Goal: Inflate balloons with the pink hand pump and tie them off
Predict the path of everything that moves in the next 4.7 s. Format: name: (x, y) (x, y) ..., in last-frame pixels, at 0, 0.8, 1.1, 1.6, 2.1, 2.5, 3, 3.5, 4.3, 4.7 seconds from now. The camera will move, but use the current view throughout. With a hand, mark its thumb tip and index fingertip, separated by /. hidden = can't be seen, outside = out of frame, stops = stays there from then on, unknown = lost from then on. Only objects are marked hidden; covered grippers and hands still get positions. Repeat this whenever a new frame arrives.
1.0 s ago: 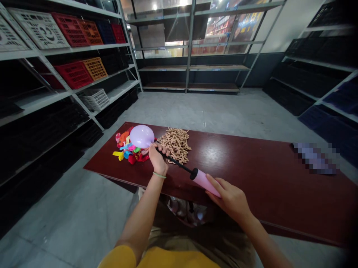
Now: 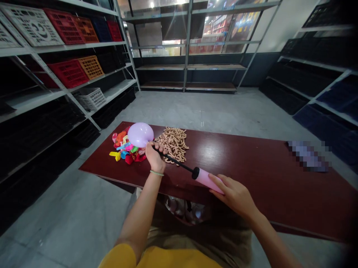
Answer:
pink hand pump: (203, 178) (186, 169) (196, 175) (204, 178) (189, 170) (195, 173) (205, 178) (190, 170) (207, 179) (194, 172)
lavender balloon: (140, 135) (150, 136) (142, 133) (139, 130) (146, 130) (142, 130) (142, 131) (148, 130) (146, 131) (137, 126)
left hand: (152, 140)/(153, 145) (163, 145)/(164, 149) (158, 142)/(160, 146) (152, 139)/(154, 144) (163, 141)/(165, 147) (159, 140)/(162, 145) (155, 139)/(157, 143) (165, 141)/(168, 147) (155, 138)/(157, 142) (161, 140)/(164, 145)
right hand: (213, 188)/(210, 175) (190, 178)/(189, 163) (203, 184)/(201, 171) (214, 188)/(211, 175) (194, 179)/(194, 163) (202, 183)/(201, 169) (216, 190)/(214, 178) (195, 180)/(196, 164) (218, 192)/(216, 179) (200, 183)/(199, 168)

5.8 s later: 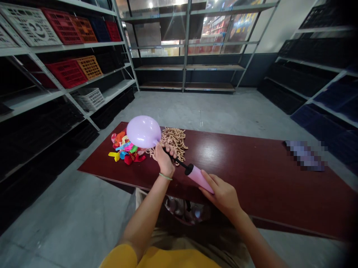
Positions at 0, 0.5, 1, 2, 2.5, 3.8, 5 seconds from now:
pink hand pump: (197, 176) (192, 172) (211, 177) (230, 161) (231, 161) (235, 166) (235, 166)
lavender balloon: (144, 132) (153, 131) (150, 129) (188, 134) (190, 135) (196, 167) (160, 194)
left hand: (162, 141)/(164, 147) (167, 143)/(171, 148) (163, 139)/(166, 144) (185, 156)/(185, 163) (187, 156)/(186, 163) (187, 153)/(190, 143) (158, 152)/(159, 154)
right hand: (203, 186)/(202, 170) (196, 184)/(197, 167) (218, 186)/(218, 171) (227, 168)/(232, 156) (219, 164)/(218, 152) (190, 147)/(188, 150) (177, 143)/(178, 144)

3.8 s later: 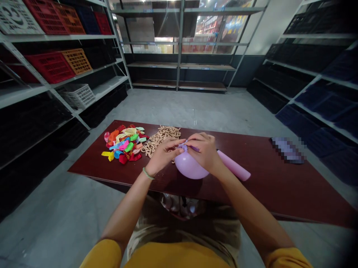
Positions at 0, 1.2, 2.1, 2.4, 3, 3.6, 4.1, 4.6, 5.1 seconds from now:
lavender balloon: (192, 164) (158, 191) (185, 192) (199, 197) (200, 186) (199, 181) (199, 184) (190, 133) (178, 127)
short tan string tie: hidden (174, 140) (191, 132) (195, 135) (191, 150) (191, 153) (192, 150) (192, 147) (198, 146)
left hand: (183, 150)/(186, 141) (155, 149)/(156, 151) (185, 151)/(186, 154) (190, 149)/(192, 150) (192, 156)/(196, 156) (192, 149)/(191, 154) (193, 146)/(192, 150) (187, 146)/(187, 149) (188, 162)/(192, 160)
right hand: (186, 145)/(184, 147) (173, 141)/(173, 142) (193, 128)/(192, 129) (201, 133)/(198, 133) (195, 146)/(193, 146) (196, 153)/(192, 156) (187, 163)/(183, 163) (202, 147)/(200, 149) (199, 144)/(196, 145)

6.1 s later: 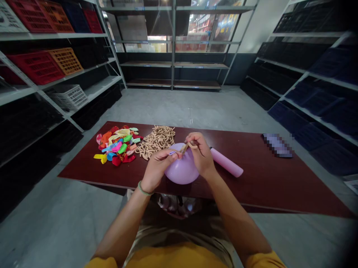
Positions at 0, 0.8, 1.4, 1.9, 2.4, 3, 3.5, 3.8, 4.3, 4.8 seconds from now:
lavender balloon: (182, 167) (184, 170) (185, 171) (193, 150) (189, 144) (189, 143) (191, 143) stops
short tan string tie: (187, 147) (179, 150) (170, 150) (176, 145) (177, 152) (176, 148) (175, 148) (176, 150) stops
left hand: (177, 154)/(180, 156) (181, 158)/(179, 156) (179, 157)/(178, 158) (176, 149)/(176, 148) (177, 153)/(174, 153) (179, 149)/(176, 148) stops
right hand: (190, 142)/(188, 143) (181, 144)/(177, 146) (173, 146)/(168, 149) (182, 147)/(181, 149) (183, 154)/(179, 154) (181, 149)/(181, 150) (180, 149)/(180, 150) (178, 149)/(180, 149) (178, 150)/(181, 150) (183, 149)/(183, 150)

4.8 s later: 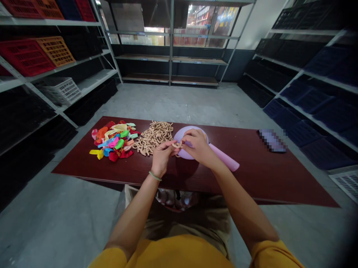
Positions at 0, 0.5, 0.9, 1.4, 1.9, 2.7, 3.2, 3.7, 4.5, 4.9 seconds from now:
lavender balloon: (190, 139) (189, 138) (189, 137) (192, 136) (176, 119) (168, 109) hidden hidden hidden hidden
hot pink balloon: (113, 142) (113, 142) (113, 142) (113, 142) (113, 142) (113, 142) (113, 142) (113, 142) (153, 144) (182, 153)
short tan string tie: (177, 145) (175, 145) (176, 146) (176, 145) (164, 118) (172, 115) hidden hidden hidden hidden
left hand: (177, 144)/(176, 141) (172, 142)/(171, 140) (173, 144)/(172, 141) (174, 143)/(173, 140) (165, 116)/(162, 115) (177, 115)/(175, 112) (158, 121)/(158, 117) (113, 146)/(113, 142) (153, 142)/(156, 146) (182, 151)/(184, 156)
right hand: (181, 144)/(182, 145) (185, 148)/(182, 149) (186, 148)/(185, 148) (186, 149)/(183, 142) (188, 151)/(185, 145) (185, 154)/(182, 153) (184, 154)/(182, 154) (180, 157)/(177, 155) (168, 150)/(166, 144) (190, 153)/(188, 153)

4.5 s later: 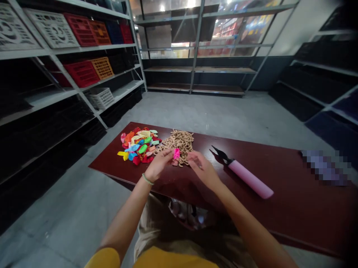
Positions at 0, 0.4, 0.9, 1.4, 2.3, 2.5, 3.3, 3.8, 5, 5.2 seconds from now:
pink hand pump: (243, 173) (243, 173) (243, 173) (243, 173) (219, 177) (215, 176) (205, 176) (201, 175) (213, 186) (209, 181)
hot pink balloon: (176, 154) (205, 167) (206, 166) (196, 158) (180, 149) (177, 149) (170, 148) (176, 148) (156, 135) (155, 136)
left hand: (177, 152)/(178, 156) (205, 165)/(206, 170) (203, 161)/(208, 172) (199, 160)/(199, 162) (177, 147)/(181, 149) (175, 147)/(179, 149) (172, 146)/(174, 149) (177, 147)/(180, 150) (168, 137)/(169, 141) (169, 138)/(170, 142)
right hand: (190, 162)/(188, 155) (213, 168)/(211, 168) (212, 166)/(210, 167) (219, 165)/(217, 160) (218, 183)/(217, 164) (214, 182)/(212, 164) (206, 182)/(204, 164) (203, 182)/(202, 164) (229, 203)/(224, 182) (220, 196)/(217, 176)

